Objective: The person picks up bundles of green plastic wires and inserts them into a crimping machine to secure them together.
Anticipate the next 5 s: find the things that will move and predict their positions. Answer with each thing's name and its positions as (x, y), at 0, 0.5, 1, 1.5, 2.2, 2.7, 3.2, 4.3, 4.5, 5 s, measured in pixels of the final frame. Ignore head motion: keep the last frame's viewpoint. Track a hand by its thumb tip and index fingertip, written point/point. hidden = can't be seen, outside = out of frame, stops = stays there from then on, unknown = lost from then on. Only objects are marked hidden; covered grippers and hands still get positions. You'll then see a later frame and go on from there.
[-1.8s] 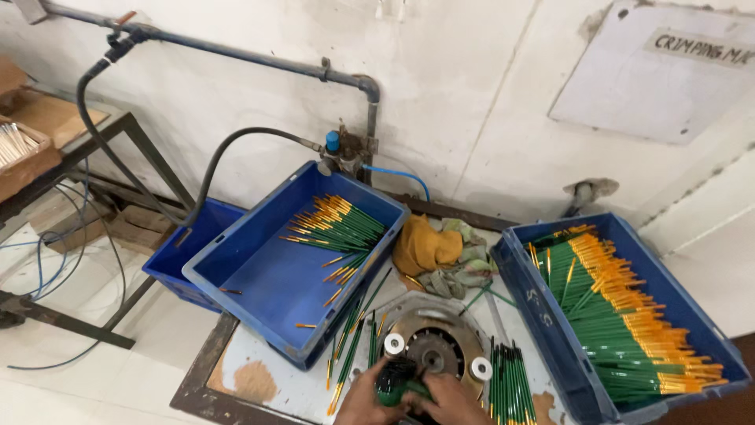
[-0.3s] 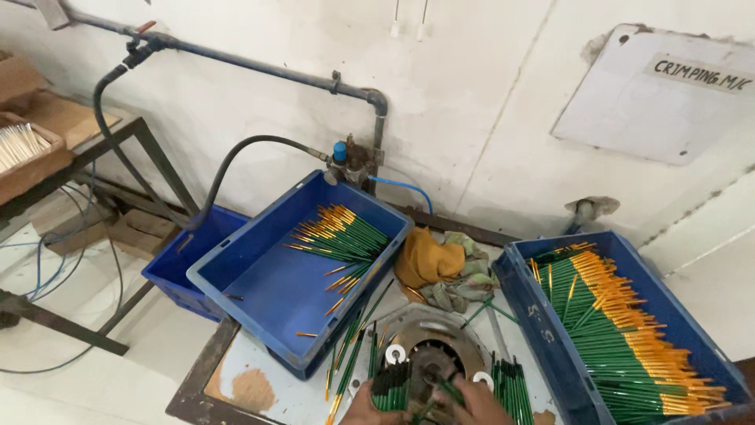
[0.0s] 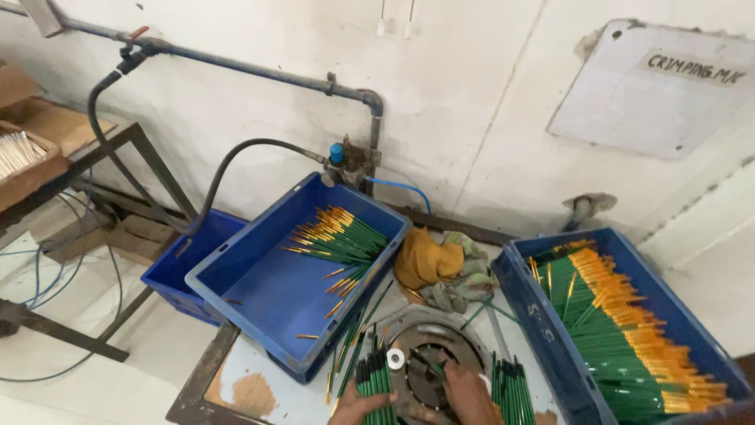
large bundle of green paintbrushes: (376, 396) (373, 412) (381, 418) (370, 423) (386, 422) (374, 422) outside outside outside (386, 412)
small bunch of green paintbrushes: (440, 372) (434, 374) (443, 395) (436, 372) (424, 397) (438, 370) (435, 372) (437, 367) (435, 368) (432, 393)
left hand: (388, 400)/(375, 374) (386, 408)/(372, 380) (405, 415)/(398, 384) (379, 397)/(372, 388) (409, 422)/(405, 392) (385, 389)/(382, 385) (384, 405)/(376, 388) (384, 392)/(377, 384) (388, 406)/(380, 384) (409, 412)/(408, 374)
right hand: (447, 382)/(445, 359) (438, 378)/(442, 370) (429, 399)/(435, 393) (442, 382)/(443, 361) (409, 402)/(422, 391) (442, 380)/(441, 353) (435, 379)/(438, 357) (438, 376)/(441, 355) (436, 377)/(439, 356) (417, 400)/(429, 395)

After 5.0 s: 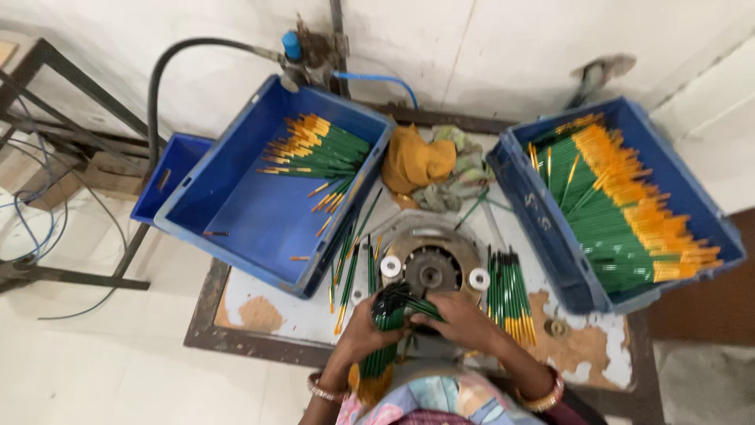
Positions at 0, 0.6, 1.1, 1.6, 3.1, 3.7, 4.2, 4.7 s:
small bunch of green paintbrushes: (429, 311) (436, 280) (439, 271) (444, 277) (442, 279) (445, 276) (451, 279) (438, 284)
left hand: (405, 334)/(402, 296) (382, 313)/(376, 302) (392, 316)/(378, 294) (391, 311)/(383, 304) (383, 310)/(373, 300) (396, 324)/(381, 303) (393, 312)/(387, 307) (389, 314)/(388, 309)
right hand: (413, 322)/(426, 311) (440, 289)/(438, 267) (437, 279)/(441, 260) (446, 286)/(447, 266) (442, 287)/(440, 257) (439, 281)/(446, 266) (446, 283)/(451, 272) (431, 288)/(434, 270)

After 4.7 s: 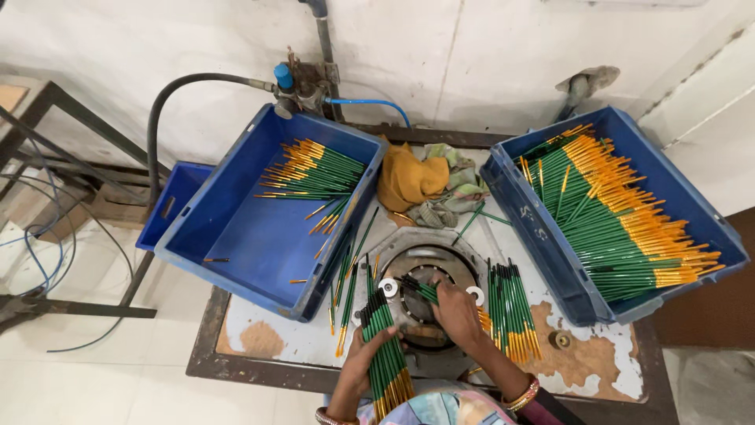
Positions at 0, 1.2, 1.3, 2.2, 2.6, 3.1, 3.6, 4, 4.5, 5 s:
small bunch of green paintbrushes: (441, 299) (445, 300) (444, 301) (447, 300) (445, 299) (436, 337) (453, 299) (448, 300) (442, 337) (454, 302)
left hand: (392, 331)/(391, 326) (391, 330)/(387, 326) (389, 329)/(386, 327) (392, 327)/(386, 324) (400, 336)/(390, 327) (412, 352)/(404, 327) (404, 337)/(396, 325) (399, 339)/(393, 326) (417, 354)/(409, 326) (398, 333)/(393, 325)
right hand: (434, 302)/(436, 284) (439, 303)/(439, 281) (435, 304)/(437, 283) (445, 304)/(438, 275) (436, 302)/(438, 278) (414, 348)/(427, 338) (448, 304)/(445, 275) (439, 302)/(440, 278) (420, 347)/(436, 337) (446, 307)/(442, 276)

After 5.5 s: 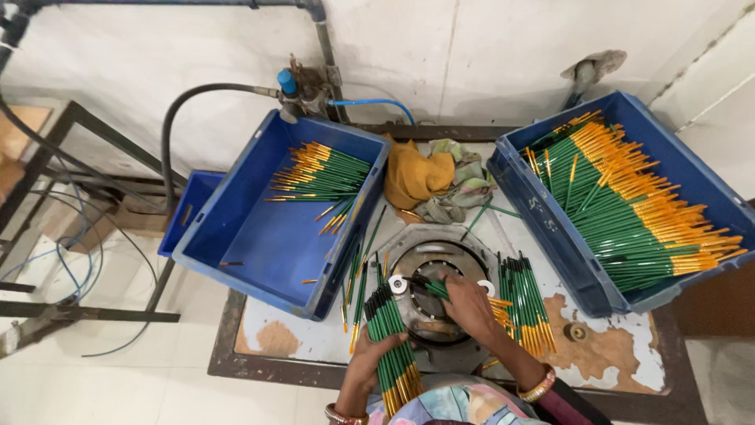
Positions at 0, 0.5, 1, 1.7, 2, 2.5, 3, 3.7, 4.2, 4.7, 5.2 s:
large bundle of green paintbrushes: (393, 348) (393, 350) (394, 348) (399, 350) (393, 348) (389, 350) (391, 357) (403, 357) (395, 356) (398, 364) (397, 367)
small bunch of green paintbrushes: (455, 297) (468, 304) (454, 300) (447, 317) (460, 315) (458, 305) (456, 300) (462, 305) (445, 339) (594, 251) (624, 259)
left hand: (402, 339)/(398, 327) (404, 335)/(393, 322) (406, 331)/(398, 324) (418, 349)/(413, 327) (410, 335)/(403, 327) (399, 335)/(389, 329) (403, 344)/(394, 331) (418, 349)/(412, 334) (405, 344)/(398, 333) (405, 350)/(404, 332) (399, 343)/(395, 334)
right hand: (445, 297)/(445, 283) (448, 302)/(457, 287) (447, 301)/(444, 279) (425, 319)/(431, 296) (452, 321)/(449, 311) (446, 309)/(444, 281) (445, 300)/(446, 282) (435, 306)/(441, 300) (428, 339)/(425, 336) (593, 256)/(588, 239) (591, 245)/(588, 240)

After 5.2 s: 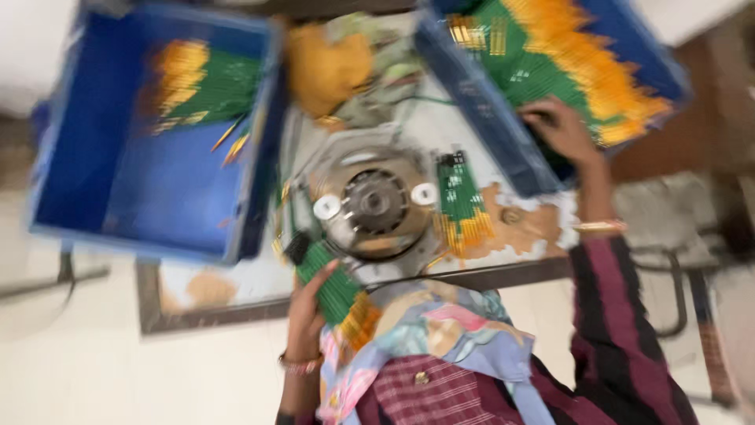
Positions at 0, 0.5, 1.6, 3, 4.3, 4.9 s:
large bundle of green paintbrushes: (334, 292) (348, 281) (325, 284) (333, 281) (331, 285) (339, 284)
small bunch of green paintbrushes: hidden hidden (399, 196) (399, 210) (396, 214) (389, 249)
left hand: (332, 269)/(327, 257) (369, 286)/(351, 259) (332, 274)/(318, 260) (336, 266)/(329, 260) (339, 270)/(328, 262) (363, 290)/(355, 278)
right hand: (527, 120)/(524, 114) (381, 269)/(388, 256) (380, 203)/(393, 203) (392, 211)/(398, 200) (397, 220)/(402, 213) (375, 254)/(382, 247)

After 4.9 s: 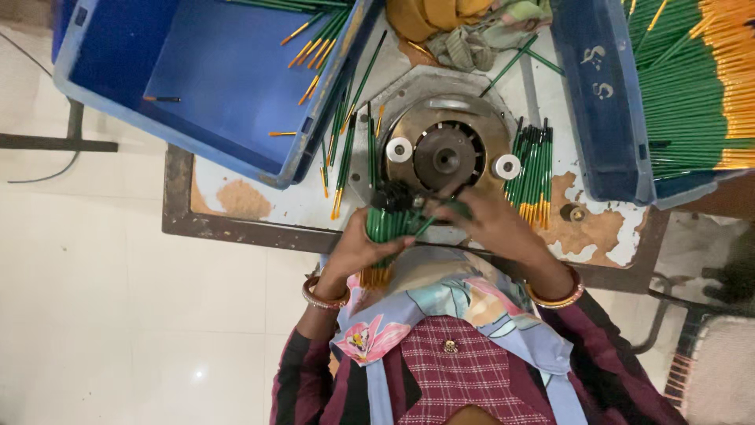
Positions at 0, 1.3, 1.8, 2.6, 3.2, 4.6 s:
small bunch of green paintbrushes: (455, 209) (435, 223) (464, 177) (434, 226) (462, 181) (458, 177)
left hand: (409, 243)/(403, 227) (405, 238)/(404, 228) (385, 217)/(377, 203) (407, 245)/(406, 233) (392, 220)/(386, 209) (387, 221)/(386, 213)
right hand: (440, 211)/(446, 204) (419, 235)/(424, 219) (462, 177)/(460, 160) (420, 235)/(428, 206) (461, 188)/(461, 167) (454, 180)/(459, 157)

